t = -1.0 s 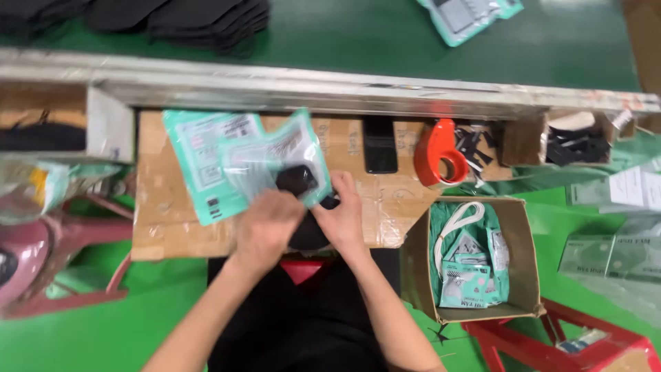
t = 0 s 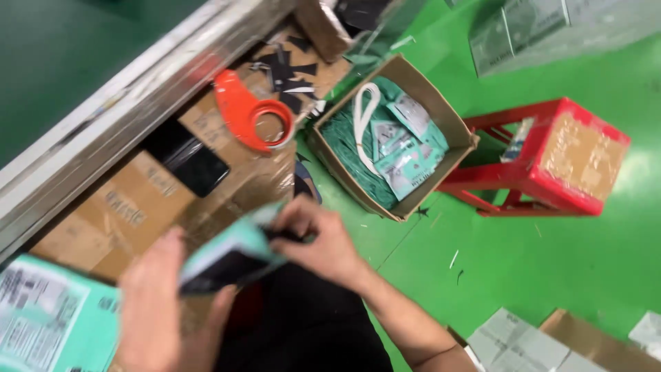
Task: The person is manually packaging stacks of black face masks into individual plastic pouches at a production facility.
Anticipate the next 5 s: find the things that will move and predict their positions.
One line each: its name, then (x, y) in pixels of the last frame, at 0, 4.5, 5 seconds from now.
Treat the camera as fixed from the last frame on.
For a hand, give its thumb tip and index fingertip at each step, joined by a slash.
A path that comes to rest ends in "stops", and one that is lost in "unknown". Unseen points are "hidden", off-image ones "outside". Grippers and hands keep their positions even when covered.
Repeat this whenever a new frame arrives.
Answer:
teal plastic pouch: (236, 253) hidden (309, 236)
bundle of teal plastic strips: (346, 145) (379, 107) (391, 116)
right hand: (276, 245)/(279, 229) (375, 107)/(397, 106) (377, 143)/(376, 138)

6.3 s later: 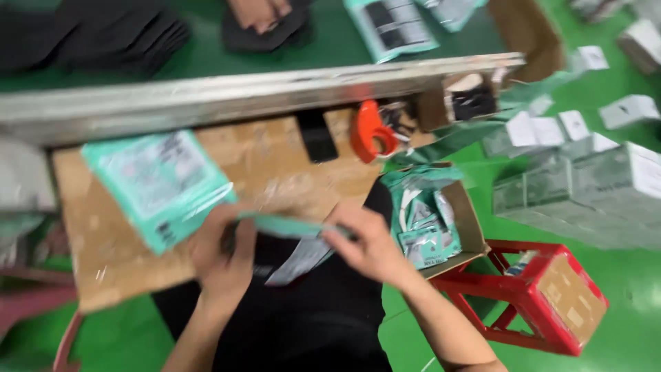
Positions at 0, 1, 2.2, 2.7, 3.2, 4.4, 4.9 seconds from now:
teal plastic pouch: (289, 246) (256, 196) outside stops
teal plastic pouch: (160, 186) (160, 186) (160, 186) (160, 186) (128, 172) (199, 128) (403, 116)
stack of black masks: (271, 253) (258, 218) outside outside outside hidden hidden
stack of black masks: (114, 36) (114, 36) (270, 174) (267, 174) (206, 208) (241, 185) (406, 163)
left hand: (239, 225)/(236, 220) (220, 157)/(216, 153) (255, 198)/(222, 143) (236, 196)/(216, 167) (173, 208)/(170, 189) (204, 191)/(169, 171) (396, 165)/(390, 159)
right hand: (321, 243)/(323, 235) (284, 170)/(287, 157) (271, 183)/(278, 134) (285, 176)/(282, 166) (203, 182)/(196, 176) (253, 170)/(260, 158) (411, 186)/(405, 176)

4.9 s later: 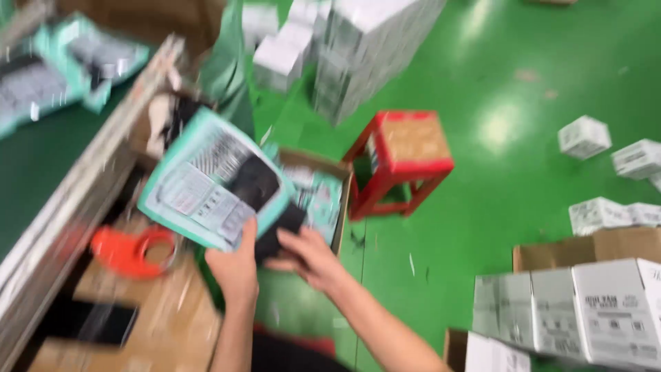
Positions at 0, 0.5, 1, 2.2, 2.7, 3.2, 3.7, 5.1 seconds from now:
teal plastic pouch: (215, 184) (188, 334) (188, 369) (70, 116) stops
stack of black masks: (266, 207) (195, 346) outside hidden hidden hidden hidden hidden
stack of black masks: outside outside outside outside (149, 366) (150, 347) outside outside
left hand: (253, 227)/(247, 223) (203, 338)/(177, 315) outside outside outside outside outside outside
right hand: (282, 231)/(274, 222) (243, 296)/(235, 279) (195, 280)/(194, 279) (158, 264)/(139, 249) outside/(107, 325) (150, 332)/(138, 317) outside outside

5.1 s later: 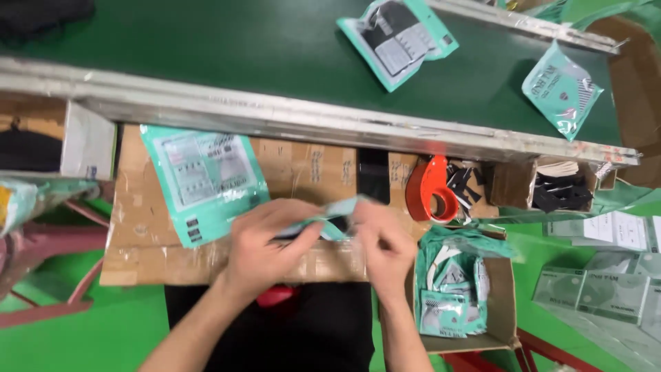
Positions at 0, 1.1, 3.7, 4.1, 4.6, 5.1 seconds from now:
teal plastic pouch: (315, 222) (337, 282) (483, 36) stops
stack of black masks: (310, 227) (320, 278) hidden hidden hidden hidden
stack of black masks: (36, 16) (36, 16) (36, 16) (36, 16) outside (329, 177)
orange tape dispenser: (431, 192) (431, 192) (431, 192) (431, 192) (443, 176) (437, 170)
bunch of fabric scraps: (561, 188) (561, 188) (579, 147) (558, 182) (545, 177) (545, 177)
left hand: (322, 229)/(320, 213) (315, 256)/(314, 252) unknown
right hand: (354, 225)/(357, 213) (361, 249)/(366, 247) (566, 148)/(583, 150) (537, 189)/(554, 184) (424, 199)/(449, 186) (342, 197)/(378, 148)

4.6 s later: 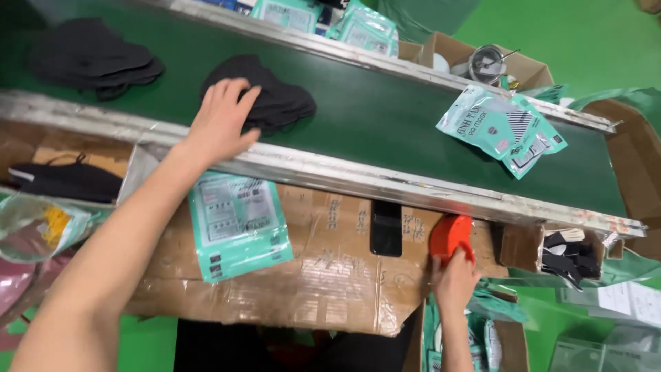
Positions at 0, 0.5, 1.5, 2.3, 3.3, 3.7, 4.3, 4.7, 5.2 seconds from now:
teal plastic pouch: (240, 224) (240, 224) (235, 203) (305, 219) (333, 257) (337, 271) (334, 291) (479, 179) (506, 153)
stack of black masks: (263, 95) (366, 238) (325, 234) (319, 270) (333, 264) (319, 279) (310, 304) hidden hidden
stack of black masks: (93, 57) (93, 57) (93, 57) (93, 57) (93, 57) (93, 57) (93, 57) (93, 57) (276, 100)
left hand: (254, 132)/(255, 91) (327, 238)/(338, 217) (243, 235)/(250, 225) (283, 267)/(259, 248) (275, 270)/(279, 255) (256, 254)/(255, 243) (270, 268)/(268, 260) (191, 122)/(194, 96) (264, 115)/(275, 98)
right hand: (434, 261)/(457, 248) (362, 255)/(395, 212) (339, 228)/(338, 219) (325, 259)/(333, 241) (358, 262)/(368, 240) (369, 260)/(368, 250) (330, 261)/(334, 262) (446, 198)/(461, 191) (374, 237)/(380, 216)

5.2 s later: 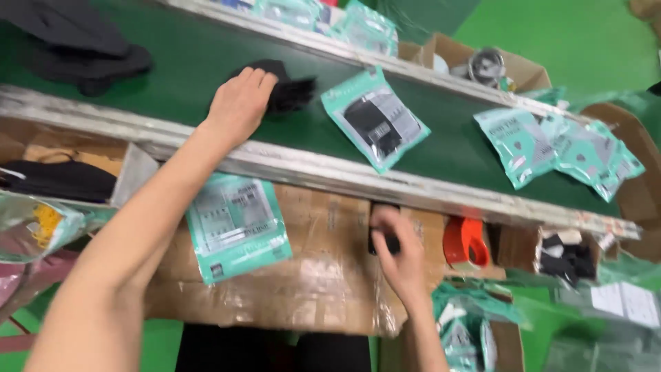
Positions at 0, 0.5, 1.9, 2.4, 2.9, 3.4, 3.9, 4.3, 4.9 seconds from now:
teal plastic pouch: (238, 227) (238, 227) (312, 240) (379, 257) (322, 239) (346, 261) (345, 256) (345, 253) (481, 86)
stack of black masks: (274, 91) (328, 263) (385, 314) (386, 314) (331, 260) (338, 263) (333, 264) (332, 257) hidden
stack of black masks: (83, 52) (83, 52) (83, 52) (83, 52) (83, 52) (83, 52) (83, 52) (83, 52) (275, 66)
left hand: (262, 108)/(273, 89) (317, 299)/(305, 225) (296, 217)/(300, 213) (350, 301)/(347, 296) (312, 269)/(295, 246) (341, 257)/(340, 230) (317, 232)/(315, 229) (332, 235)/(332, 230) (262, 110)/(259, 59)
right hand: (380, 232)/(386, 211) (328, 285)/(352, 233) (336, 298)/(339, 281) (373, 283)/(385, 276) (330, 290)/(327, 279) (351, 273)/(357, 257) (392, 226)/(389, 230) (363, 248)/(365, 247) (413, 195)/(420, 181)

